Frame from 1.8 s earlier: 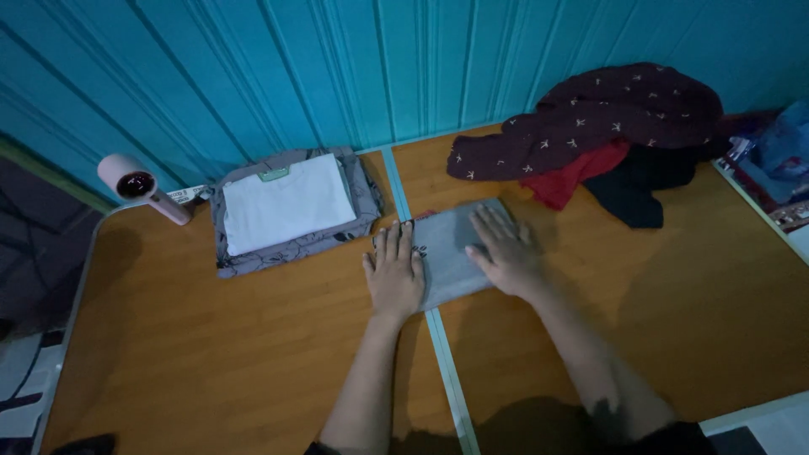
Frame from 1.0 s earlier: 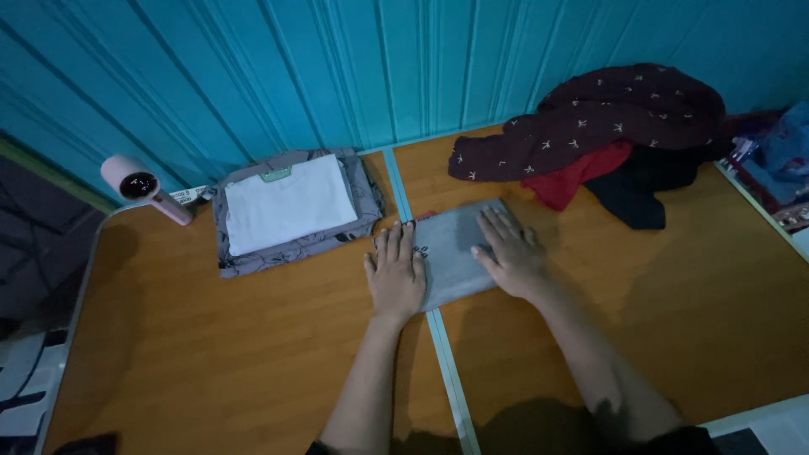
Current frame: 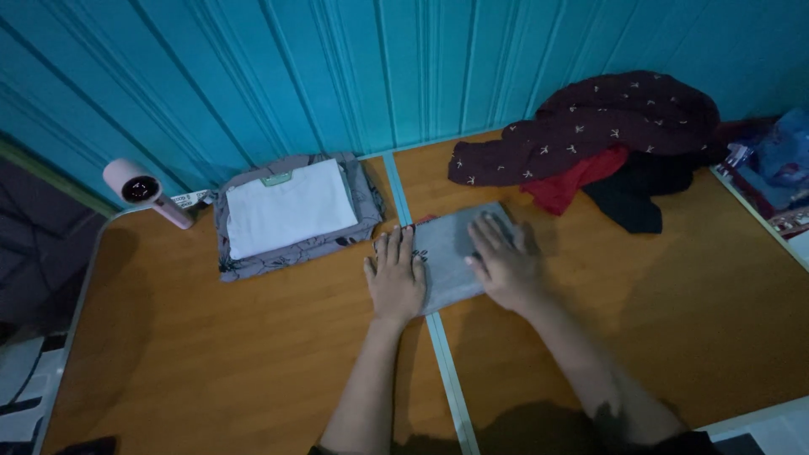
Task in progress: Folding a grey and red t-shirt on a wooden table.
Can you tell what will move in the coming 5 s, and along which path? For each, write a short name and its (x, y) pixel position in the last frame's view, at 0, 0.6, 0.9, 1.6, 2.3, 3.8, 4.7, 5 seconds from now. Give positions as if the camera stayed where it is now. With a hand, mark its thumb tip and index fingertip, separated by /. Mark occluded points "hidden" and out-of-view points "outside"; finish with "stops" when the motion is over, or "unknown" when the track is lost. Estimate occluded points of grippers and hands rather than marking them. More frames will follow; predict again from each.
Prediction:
right hand: (469, 259)/(477, 223) (475, 253)/(481, 217) (445, 276)/(444, 237) (454, 267)/(460, 225) (463, 265)/(467, 226) (450, 268)/(449, 234) (447, 274)/(441, 241) (474, 253)/(482, 218)

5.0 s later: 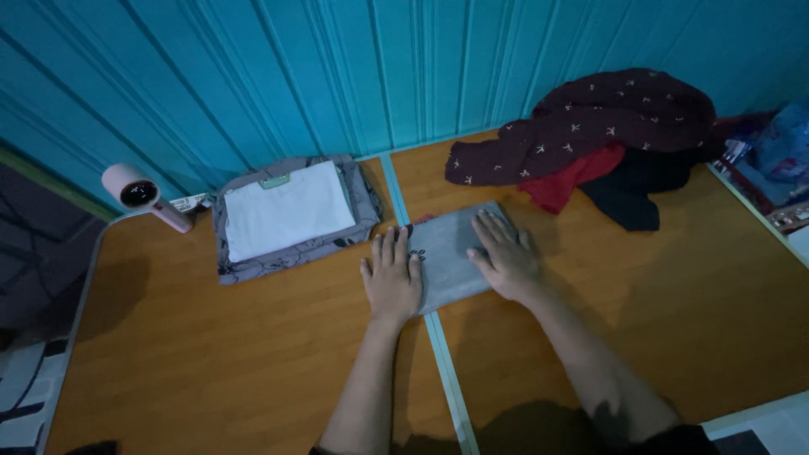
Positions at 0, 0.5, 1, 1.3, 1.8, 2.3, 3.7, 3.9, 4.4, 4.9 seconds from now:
left hand: (414, 257)/(401, 228) (414, 257)/(401, 229) (413, 257)/(401, 227) (413, 257)/(400, 229) (414, 256)/(401, 227) (414, 256)/(401, 228) (414, 256)/(401, 227) (438, 258)/(422, 224) (419, 260)/(407, 230) (420, 257)/(406, 229)
right hand: (470, 252)/(478, 216) (443, 272)/(442, 237) (459, 266)/(460, 229) (449, 265)/(451, 229) (453, 263)/(455, 232) (474, 251)/(483, 214) (466, 257)/(469, 217) (474, 253)/(480, 217) (472, 252)/(478, 217) (454, 266)/(456, 231)

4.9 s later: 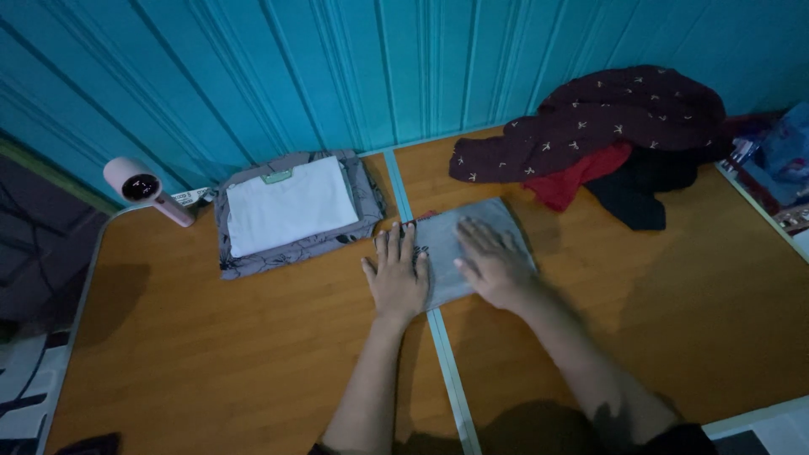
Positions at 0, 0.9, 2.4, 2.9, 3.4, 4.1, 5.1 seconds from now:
left hand: (422, 254)/(408, 226) (423, 255)/(408, 225) (439, 266)/(418, 230) (442, 266)/(424, 232) (430, 261)/(423, 232) stops
right hand: (457, 263)/(458, 227) (471, 253)/(481, 216) (451, 261)/(458, 220) (480, 240)/(492, 205) (456, 261)/(460, 220) (451, 269)/(450, 231) (480, 242)/(492, 208)

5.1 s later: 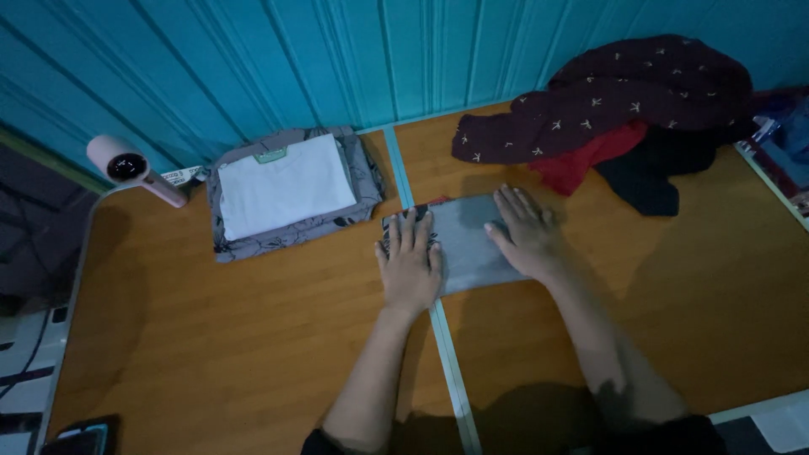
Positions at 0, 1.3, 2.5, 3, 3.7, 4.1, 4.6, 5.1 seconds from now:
right hand: (486, 226)/(499, 191) (459, 247)/(459, 209) (449, 260)/(448, 223) (479, 235)/(490, 196) (477, 236)/(486, 195) (444, 268)/(439, 230) (487, 230)/(501, 193) (470, 244)/(475, 201)

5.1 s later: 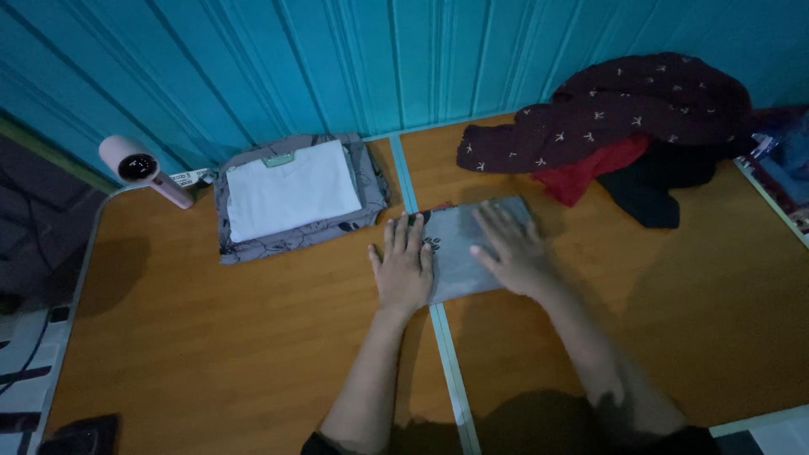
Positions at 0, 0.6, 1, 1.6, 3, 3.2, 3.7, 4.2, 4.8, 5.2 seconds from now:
right hand: (473, 250)/(477, 208) (448, 268)/(446, 232) (492, 236)/(507, 200) (487, 239)/(499, 201) (460, 259)/(462, 219) (487, 238)/(501, 199) (451, 269)/(448, 230) (494, 239)/(502, 205) (492, 239)/(504, 201) (453, 275)/(448, 239)

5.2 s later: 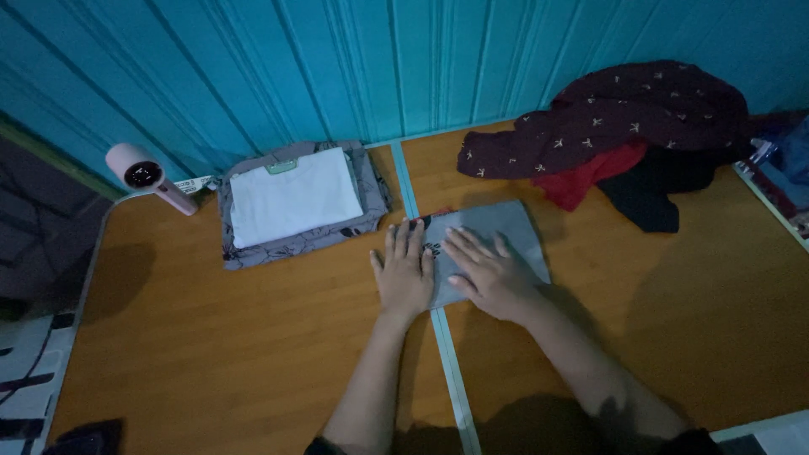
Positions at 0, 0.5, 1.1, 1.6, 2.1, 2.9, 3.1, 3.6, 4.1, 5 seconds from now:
right hand: (454, 278)/(448, 242) (493, 239)/(503, 202) (485, 242)/(497, 204) (450, 278)/(446, 241) (493, 242)/(503, 203) (494, 237)/(503, 203) (465, 265)/(463, 226) (493, 239)/(504, 202) (459, 264)/(458, 225) (473, 251)/(482, 209)

